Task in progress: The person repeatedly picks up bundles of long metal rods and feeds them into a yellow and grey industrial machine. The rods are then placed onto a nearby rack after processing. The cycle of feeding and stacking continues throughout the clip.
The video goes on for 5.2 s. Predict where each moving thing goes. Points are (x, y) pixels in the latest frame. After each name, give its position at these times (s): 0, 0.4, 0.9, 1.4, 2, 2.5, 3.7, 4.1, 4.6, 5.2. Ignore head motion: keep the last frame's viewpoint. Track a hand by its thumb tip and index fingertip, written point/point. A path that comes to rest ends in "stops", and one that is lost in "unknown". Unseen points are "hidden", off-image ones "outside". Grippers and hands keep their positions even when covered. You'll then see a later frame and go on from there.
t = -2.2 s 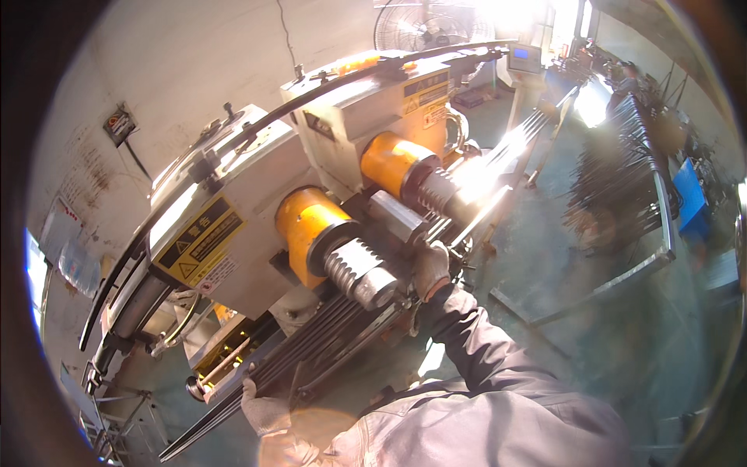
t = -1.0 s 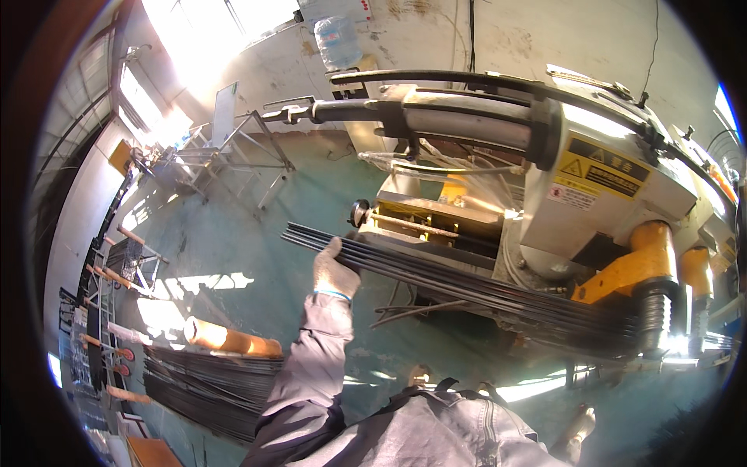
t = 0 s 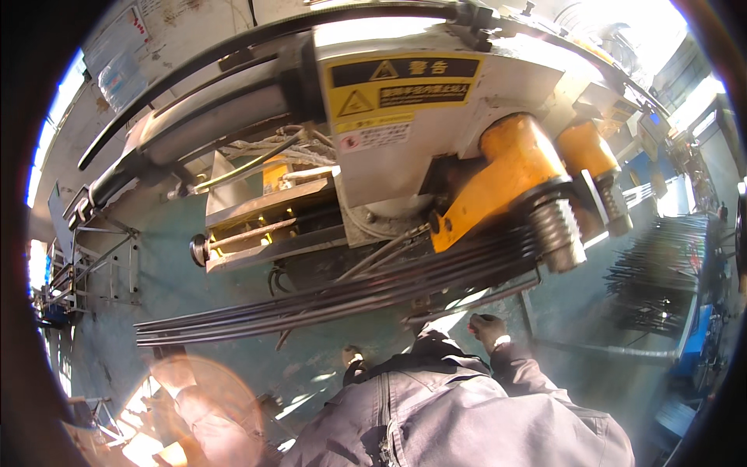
bundle of long dark metal rods: (508, 257) (508, 257) (508, 257) (508, 257) (578, 245) (603, 247) (591, 245) (587, 245) (585, 242) (578, 244)
left hand: (148, 347)/(153, 337) (329, 330)/(321, 325) (326, 326)/(324, 315) (262, 323)/(280, 303) (179, 273)/(185, 241) outside (619, 78)/(630, 65) (603, 73)/(623, 57) (627, 61)/(620, 43) (614, 64)/(589, 24)
right hand: (474, 316)/(472, 323) (514, 314)/(517, 317) (512, 304)/(509, 307) (587, 240)/(572, 234) (581, 211)/(569, 209) (573, 204)/(566, 199) (574, 203)/(566, 198) (571, 205)/(564, 196) (562, 204)/(557, 196) (547, 211)/(546, 201)

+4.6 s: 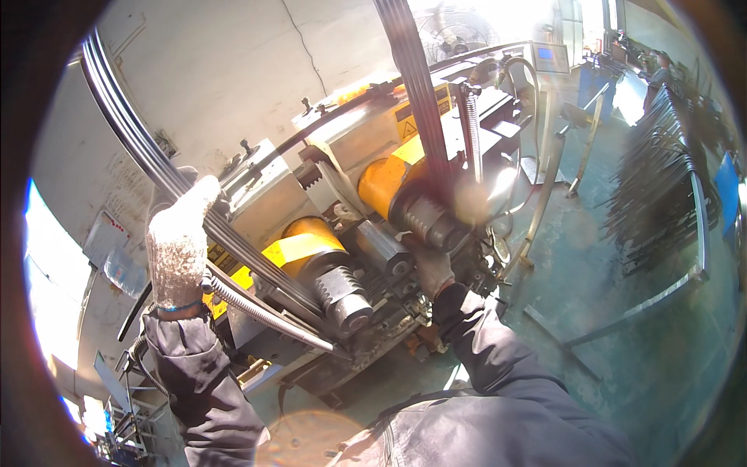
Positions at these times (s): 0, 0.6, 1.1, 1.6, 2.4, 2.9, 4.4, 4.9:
bundle of long dark metal rods: (389, 284) (385, 292) (382, 301) (399, 285) (699, 264) hidden hidden hidden
left hand: (206, 205)/(211, 185) (199, 223)/(195, 204) (193, 222)/(188, 198) (179, 238)/(167, 214) (534, 435)/(532, 426) (564, 426)/(556, 421) unknown
right hand: (407, 247)/(405, 242) (409, 258)/(406, 249) (407, 262)/(402, 256) (403, 263)/(400, 256) (715, 264)/(716, 264) (676, 236)/(675, 230) outside outside

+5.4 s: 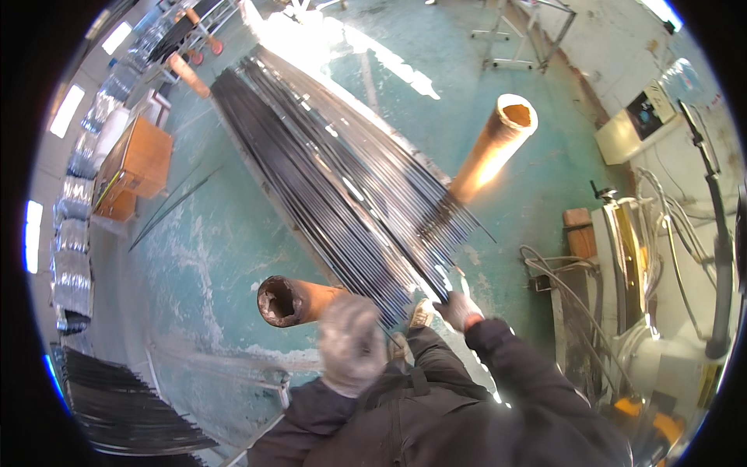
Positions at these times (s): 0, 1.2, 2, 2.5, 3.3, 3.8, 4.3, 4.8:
bundle of long dark metal rods: (344, 187) (540, 367) (607, 445) (612, 453) (610, 443) (609, 447) (626, 436) (658, 431)
left hand: (372, 323)/(378, 310) (628, 398)/(629, 394) (668, 312)/(663, 320) (664, 331)/(652, 352) (661, 342)/(654, 349) (664, 328)/(657, 334) (665, 360)/(664, 362) (650, 189)/(649, 192)
right hand: (432, 306)/(446, 304) outside outside (617, 464)/(617, 466) (607, 458)/(607, 458) outside/(618, 460) outside (523, 455)/(517, 453)

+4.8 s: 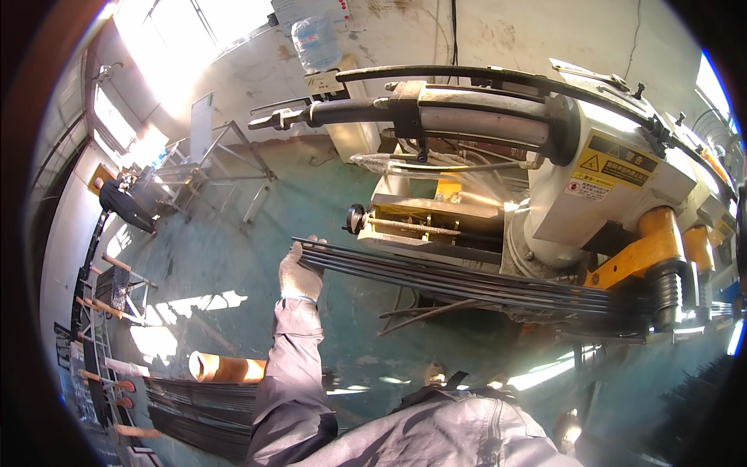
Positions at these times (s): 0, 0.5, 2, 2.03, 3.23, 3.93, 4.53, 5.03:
bundle of long dark metal rods: (619, 307) (620, 305) (648, 312) (648, 312) (665, 316) (653, 308) (659, 308) (663, 312)
left hand: (296, 242)/(303, 238) (285, 242)/(298, 234) (485, 319)/(490, 312) (488, 317)/(492, 308) (679, 150)/(655, 108) (735, 194)/(731, 188) (736, 201)/(734, 182) unknown
right hand: (571, 407)/(566, 412) (556, 416)/(558, 418) (640, 349)/(632, 348) (648, 346)/(640, 343) (680, 292)/(676, 288) stops

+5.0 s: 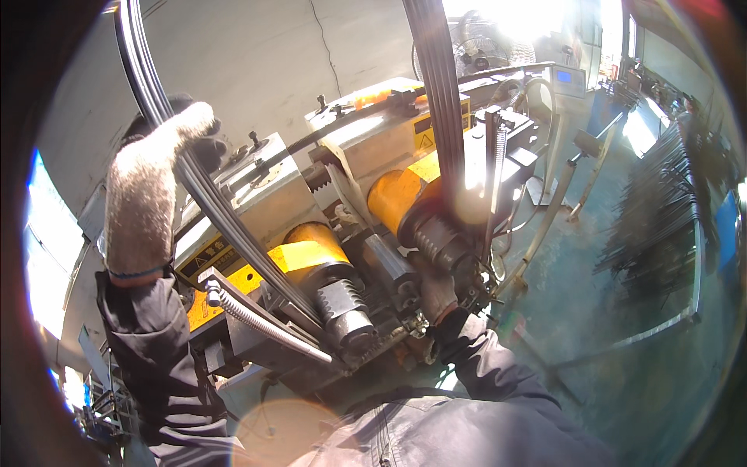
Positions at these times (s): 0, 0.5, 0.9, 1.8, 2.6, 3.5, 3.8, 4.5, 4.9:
bundle of long dark metal rods: (391, 304) (390, 304) (385, 305) (388, 310) (680, 347) hidden hidden hidden hidden
left hand: (191, 121)/(194, 119) (179, 192)/(178, 174) (182, 215)/(181, 197) (182, 203)/(186, 191) (417, 457)/(427, 448) outside outside unknown
right hand: (412, 264)/(408, 260) (408, 268)/(408, 262) (406, 272)/(407, 265) (407, 274)/(405, 270) (680, 343)/(682, 340) (625, 335)/(628, 323) (530, 435)/(527, 424) outside outside

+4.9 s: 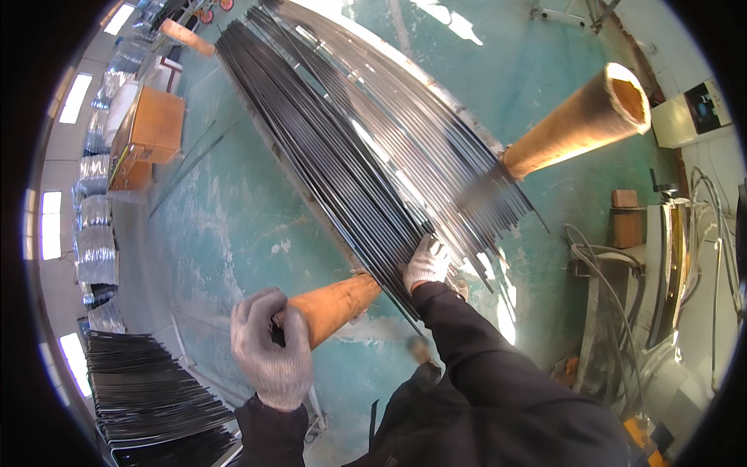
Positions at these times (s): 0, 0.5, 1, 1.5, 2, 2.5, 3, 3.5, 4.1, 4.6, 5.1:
bundle of long dark metal rods: hidden (352, 143) (363, 160) (405, 307) (491, 440) outside outside outside outside outside outside
left hand: (285, 316)/(282, 305) (288, 318)/(280, 303) (376, 346)/(376, 339) (421, 302)/(429, 310) outside/(507, 465) outside (691, 394)/(689, 391) (678, 398)/(674, 398) (691, 377)/(687, 374) (692, 368)/(692, 369) (683, 398)/(678, 399)
right hand: (401, 265)/(429, 237) (417, 261)/(428, 255) (462, 288)/(478, 288) outside outside outside outside outside outside outside (560, 458)/(558, 457)

